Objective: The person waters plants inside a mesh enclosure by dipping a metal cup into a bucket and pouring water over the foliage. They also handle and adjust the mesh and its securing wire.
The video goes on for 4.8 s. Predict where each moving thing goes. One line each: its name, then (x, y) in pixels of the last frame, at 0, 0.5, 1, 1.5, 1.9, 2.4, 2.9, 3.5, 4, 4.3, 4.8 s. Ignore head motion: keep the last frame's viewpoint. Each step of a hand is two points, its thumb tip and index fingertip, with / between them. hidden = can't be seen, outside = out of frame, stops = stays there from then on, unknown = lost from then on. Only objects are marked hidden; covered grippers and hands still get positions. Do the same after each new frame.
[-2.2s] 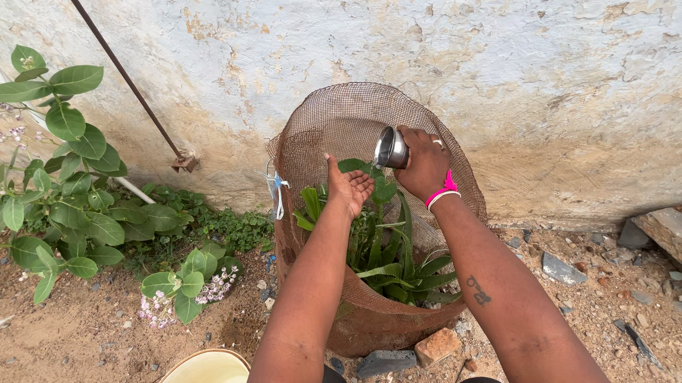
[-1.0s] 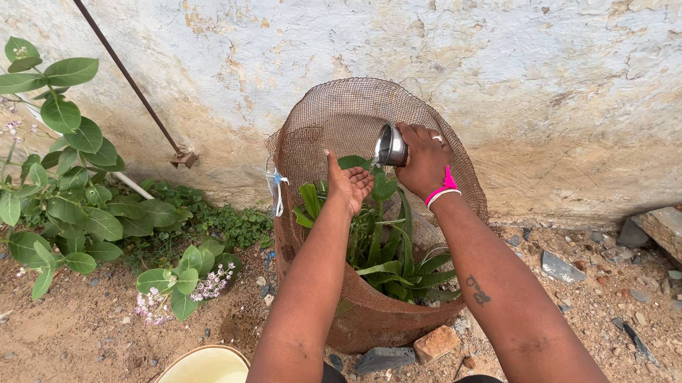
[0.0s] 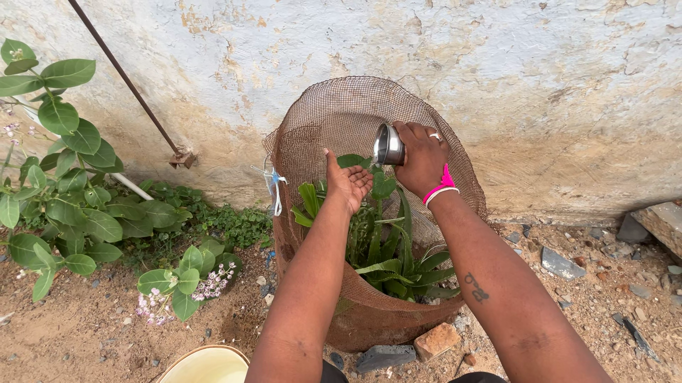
small steel cup: (389, 145) (390, 145) (389, 146) (389, 146) (389, 146) (388, 147) (386, 151) (384, 136) (185, 260) (201, 377) outside
left hand: (325, 151)/(359, 169) (325, 151)/(359, 169) (325, 152)/(360, 169) (325, 151)/(360, 169) (326, 152)/(361, 169) (326, 152)/(361, 169) (328, 152)/(363, 169) (397, 149)/(381, 132) (211, 290)/(192, 289) outside outside
right hand: (400, 167)/(396, 124) (401, 168)/(396, 124) (402, 166)/(395, 124) (402, 166)/(393, 125) (402, 167)/(393, 126) (402, 164)/(390, 126) (402, 158)/(382, 129) (386, 157)/(403, 116) (373, 165)/(392, 126) (379, 165)/(390, 134) (381, 173)/(389, 154)

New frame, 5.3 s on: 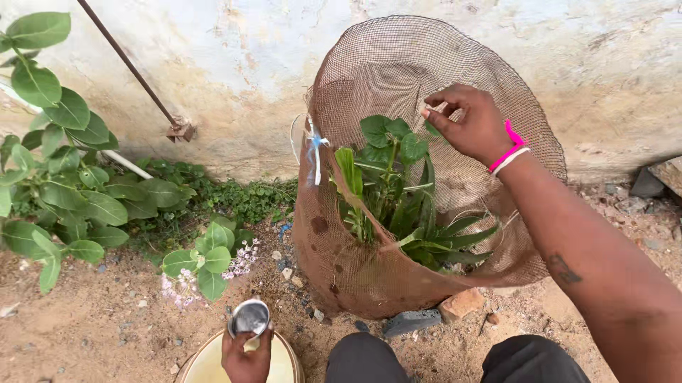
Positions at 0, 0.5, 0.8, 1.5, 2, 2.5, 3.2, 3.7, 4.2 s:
small steel cup: (250, 319) (357, 110) (389, 117) (393, 122) (392, 127) (396, 134) stops
left hand: (268, 328)/(256, 329) (388, 130)/(320, 71) (409, 129)/(364, 83) (409, 138)/(367, 89) (408, 144)/(367, 94) (409, 153)/(370, 100) (407, 152)/(369, 101) stops
right hand: (421, 114)/(425, 104) (431, 97)/(419, 109) (433, 102)/(414, 115) (425, 111)/(401, 124) (424, 111)/(399, 124) (423, 119)/(405, 127) stops

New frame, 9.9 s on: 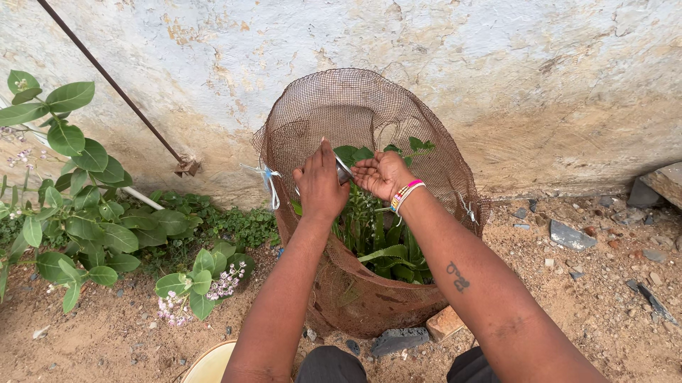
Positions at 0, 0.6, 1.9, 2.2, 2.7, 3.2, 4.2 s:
small steel cup: (341, 170) (341, 170) (341, 170) (342, 171) (342, 171) (343, 171) (343, 156)
left hand: (344, 187)/(323, 141) (343, 187)/(324, 141) (342, 186)/(325, 140) (342, 184)/(326, 140) (342, 185)/(329, 141) (344, 185)/(329, 139) (358, 167)/(352, 117)

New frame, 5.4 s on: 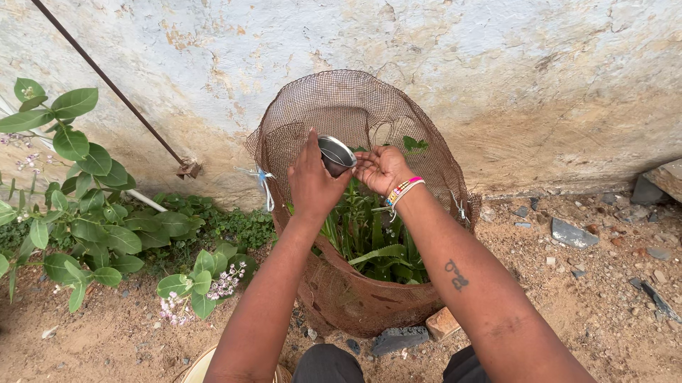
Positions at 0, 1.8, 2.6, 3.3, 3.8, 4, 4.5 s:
small steel cup: (336, 155) hidden (323, 141) (342, 152) stops
left hand: (350, 173)/(311, 132) (234, 355)/(223, 352) (346, 154)/(292, 116) (356, 166)/(338, 156) (352, 169)/(337, 159) stops
right hand: (376, 148)/(356, 154) (342, 202)/(346, 184) (384, 135)/(367, 148) (384, 138)/(368, 143) (386, 140)/(364, 148) (384, 143)/(362, 151) (386, 143)/(372, 148)

